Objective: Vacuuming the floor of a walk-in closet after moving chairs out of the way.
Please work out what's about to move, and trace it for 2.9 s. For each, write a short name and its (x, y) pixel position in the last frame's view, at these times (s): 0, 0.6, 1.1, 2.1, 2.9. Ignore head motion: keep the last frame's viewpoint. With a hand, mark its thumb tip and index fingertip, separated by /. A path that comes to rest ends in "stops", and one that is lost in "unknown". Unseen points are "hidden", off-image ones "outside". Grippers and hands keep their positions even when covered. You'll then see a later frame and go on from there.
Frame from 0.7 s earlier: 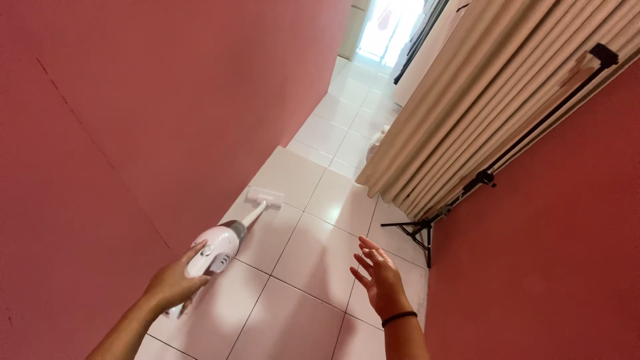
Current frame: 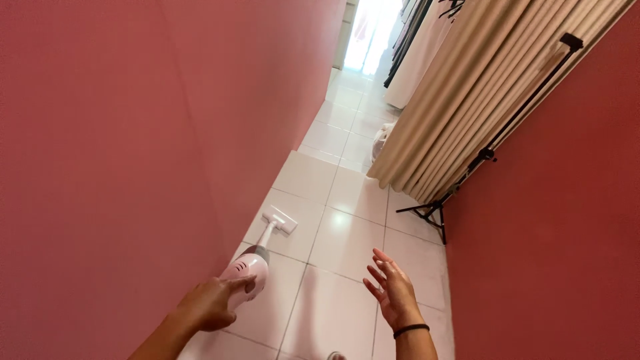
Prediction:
pink stick vacuum cleaner: (248, 272) (218, 270) (261, 211) (289, 164) (304, 152)
left hand: (222, 314)/(252, 281) (194, 306)/(212, 262) (248, 239)/(258, 210) (286, 183)/(283, 163) (308, 161)/(295, 145)
right hand: (380, 261)/(373, 250) (357, 260)/(349, 249) (365, 207)/(358, 203) (372, 179)/(369, 179) (327, 158)/(329, 159)

